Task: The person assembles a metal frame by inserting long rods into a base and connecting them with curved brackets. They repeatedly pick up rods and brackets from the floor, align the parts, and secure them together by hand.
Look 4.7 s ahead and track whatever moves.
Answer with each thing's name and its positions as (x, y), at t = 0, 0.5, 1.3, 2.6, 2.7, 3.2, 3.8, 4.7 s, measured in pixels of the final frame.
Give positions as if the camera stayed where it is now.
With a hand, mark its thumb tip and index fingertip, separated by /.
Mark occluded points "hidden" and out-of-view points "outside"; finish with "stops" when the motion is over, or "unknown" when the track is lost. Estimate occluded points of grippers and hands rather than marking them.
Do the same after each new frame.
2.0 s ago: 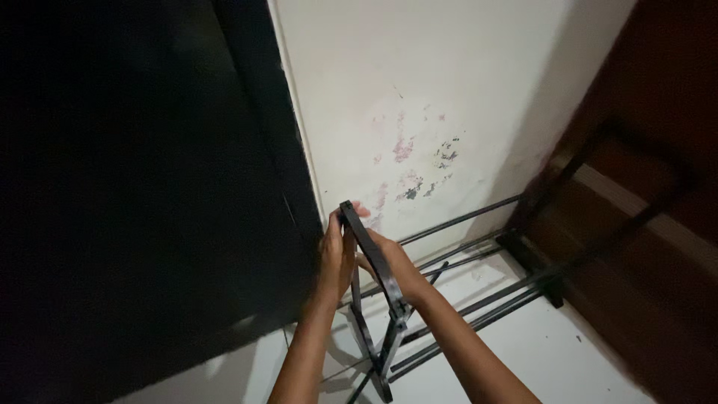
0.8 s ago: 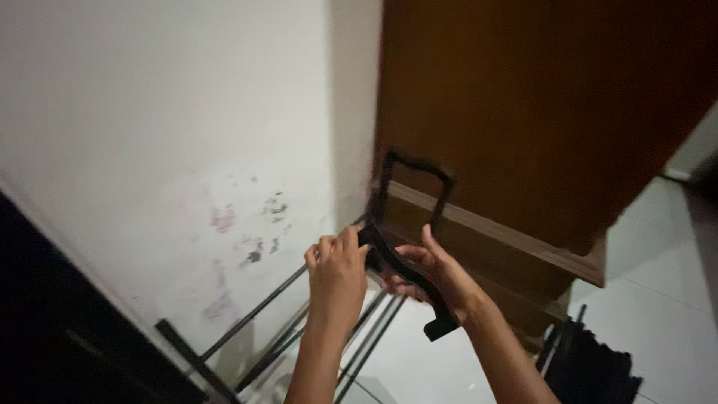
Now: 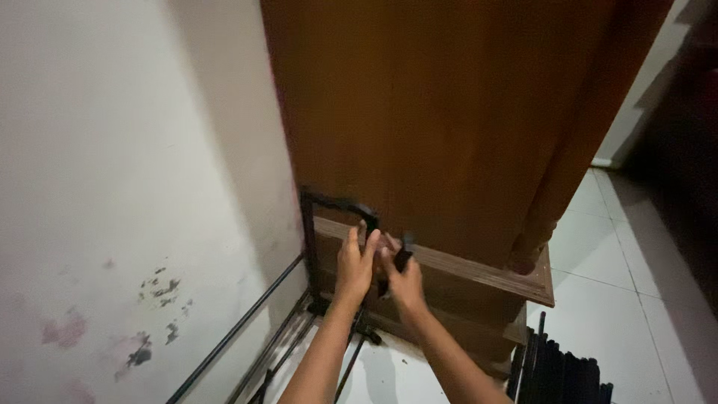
curved black bracket: (399, 260) (388, 241) (389, 242) (370, 201) (371, 203) (369, 200) (344, 171) (457, 308)
curved black bracket: (340, 203) (340, 203) (340, 203) (336, 187) (336, 189) (339, 192) (317, 171) (438, 263)
left hand: (376, 231)/(359, 224) (372, 215)/(383, 221) (376, 210)/(383, 217) (373, 216)/(384, 219) (374, 216)/(381, 215) (370, 222)/(383, 214) (371, 225)/(373, 230) (399, 267)/(388, 259)
right hand: (384, 250)/(385, 249) (375, 246)/(377, 250) (376, 248)/(380, 248) (371, 209)/(380, 211) (379, 211)/(380, 207) (374, 216)/(383, 212) (361, 187)/(371, 177) (439, 301)/(441, 297)

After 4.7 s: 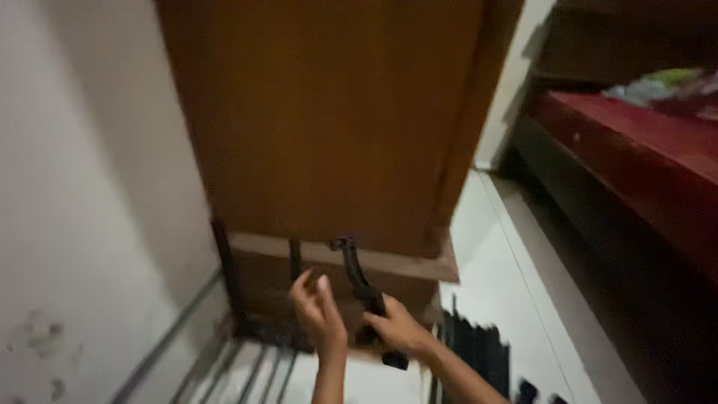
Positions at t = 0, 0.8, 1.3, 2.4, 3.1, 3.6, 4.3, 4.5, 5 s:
curved black bracket: (376, 314) outside outside hidden hidden hidden hidden hidden hidden
curved black bracket: (357, 275) outside outside hidden hidden hidden hidden hidden hidden
thin black rod: hidden hidden hidden outside (223, 403) outside outside outside outside
left hand: (322, 285)/(312, 280) (453, 393)/(451, 394) (421, 370)/(421, 368) (277, 301)/(266, 300) (276, 288)/(268, 296) (277, 287)/(271, 295) (267, 298)/(262, 294) (254, 322)/(239, 313) outside
right hand: (361, 312)/(362, 308) (523, 402)/outside (491, 387)/(503, 384) (280, 303)/(292, 282) (276, 292)/(280, 285) (274, 292)/(280, 287) (267, 335)/(266, 331) (223, 372)/(209, 377) outside

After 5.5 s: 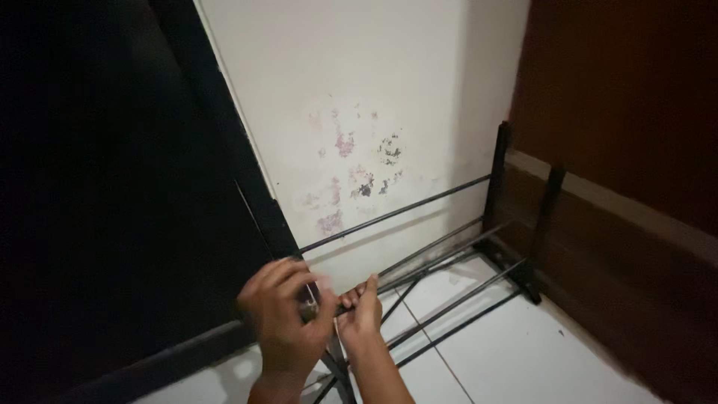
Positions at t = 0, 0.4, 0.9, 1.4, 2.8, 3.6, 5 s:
thin black rod: (421, 273) (430, 271) (417, 259) (421, 271) (403, 133) (408, 190) (399, 220)
thin black rod: (395, 213) (395, 213) (395, 213) (395, 213) (395, 213) (396, 217) (411, 219)
black U-shaped side frame: (309, 309) (317, 301) (319, 303) (315, 305) (306, 285) (314, 288) (322, 293)
left hand: (327, 282)/(305, 271) (335, 280)/(334, 303) (337, 296)/(331, 317) (330, 293)/(322, 321) (307, 221)/(311, 232) (315, 228)/(319, 240) (323, 238)/(311, 239)
right hand: (376, 276)/(362, 292) (365, 280)/(361, 301) (360, 277)/(368, 307) (368, 269)/(378, 303) (331, 242)/(329, 248) (343, 232)/(327, 241) (356, 231)/(354, 235)

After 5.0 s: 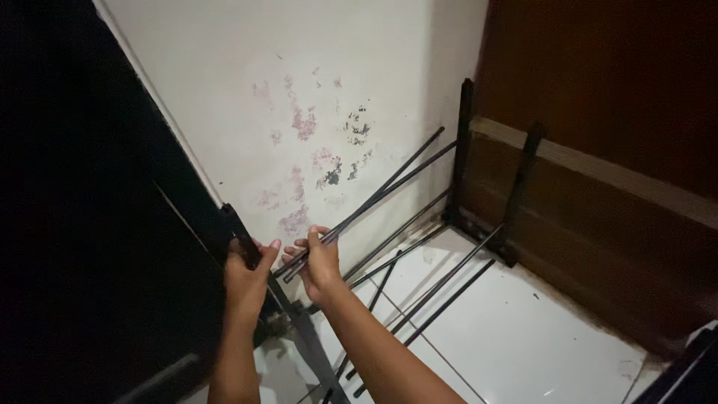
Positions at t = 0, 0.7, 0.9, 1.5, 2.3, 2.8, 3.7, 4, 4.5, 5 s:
thin black rod: (365, 205) (398, 205) (395, 210) (372, 198) outside outside hidden hidden hidden hidden
thin black rod: (376, 200) (392, 206) (385, 256) (388, 280) (388, 280) (388, 280) (388, 280) hidden hidden hidden
black U-shaped side frame: (485, 213) (485, 213) (485, 213) (485, 213) (485, 213) (485, 213) (485, 213) (485, 213) (485, 199) (490, 197)
black U-shaped side frame: (286, 314) (306, 318) (307, 316) (255, 252) stops
thin black rod: (432, 294) (432, 294) (432, 294) (432, 294) (432, 294) (432, 294) (432, 294) (432, 294) (469, 255) hidden
left hand: (277, 244)/(261, 247) (285, 253)/(284, 250) (289, 253)/(281, 244) (275, 218)/(240, 201) outside outside (504, 245)/(507, 224) (405, 245)/(394, 232) (483, 258)/(464, 250) (508, 236)/(506, 241)
right hand: (315, 226)/(313, 230) (357, 237)/(360, 236) (358, 239)/(352, 240) (318, 236)/(303, 262) outside outside (425, 289)/(428, 291) (459, 240)/(480, 241) (502, 208)/(507, 201) (510, 201)/(507, 195)

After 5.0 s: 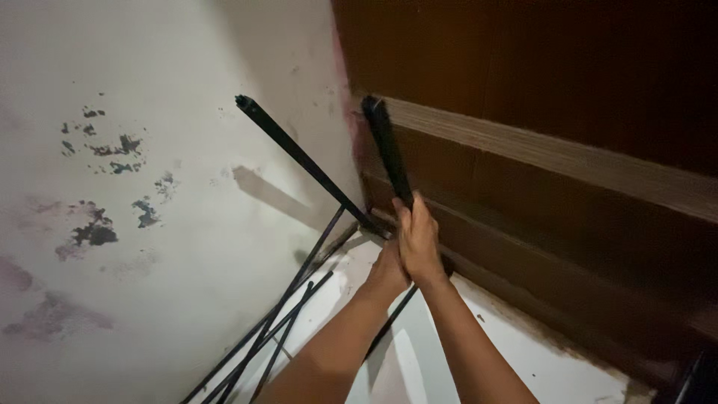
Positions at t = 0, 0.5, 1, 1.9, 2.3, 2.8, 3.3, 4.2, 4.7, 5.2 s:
black U-shaped side frame: (376, 202) (384, 203) (389, 199) (391, 194) (396, 194) (392, 195) (277, 98) outside (264, 402) (324, 372)
thin black rod: (286, 297) (286, 297) (327, 224) (343, 210) (346, 212) (328, 221) (248, 282) (272, 321) (293, 373) (281, 345)
left hand: (419, 249)/(421, 255) (407, 247)/(411, 255) (343, 229)/(337, 221) (360, 202)/(352, 198) (360, 200)/(347, 191) (351, 204)/(342, 211) (310, 145)/(315, 166) (251, 379)/(260, 376) outside outside/(243, 386)
right hand: (404, 204)/(402, 193) (405, 202)/(403, 193) (410, 201)/(413, 193) (415, 207)/(413, 196) (411, 205)/(408, 197) (417, 203)/(415, 194) (347, 193)/(358, 196) (225, 382)/(253, 332) (291, 349)/(325, 325) (299, 337)/(310, 325)

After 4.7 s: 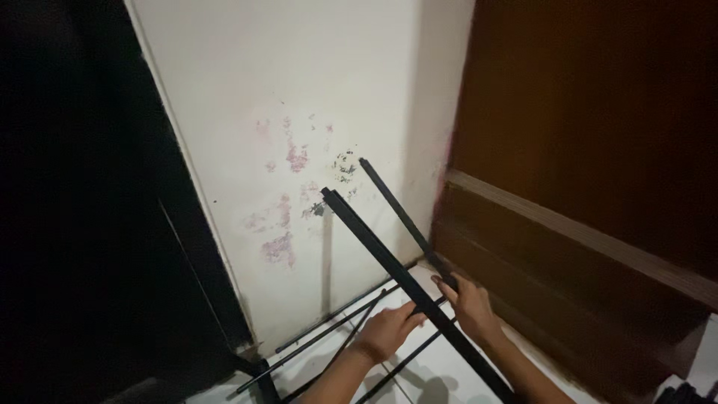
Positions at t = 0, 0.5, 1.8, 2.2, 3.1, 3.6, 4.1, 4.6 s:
black U-shaped side frame: (438, 292) (459, 292) (509, 321) (429, 379) (407, 362) stops
thin black rod: hidden hidden (340, 362) (308, 331) (419, 260) (530, 317) outside outside
thin black rod: (413, 314) (414, 294) (336, 361) (309, 320) (417, 251) (528, 302) outside outside
left hand: (423, 316)/(413, 320) (437, 301)/(421, 288) (371, 277)/(374, 300) (319, 229)/(328, 249) (402, 146)/(415, 154) (523, 237)/(537, 247) (628, 313)/(637, 323) outside
right hand: (439, 282)/(445, 284) (437, 282)/(431, 287) (491, 291)/(496, 322) (451, 346)/(462, 369) (445, 287)/(421, 307) (537, 316)/(525, 338) outside outside

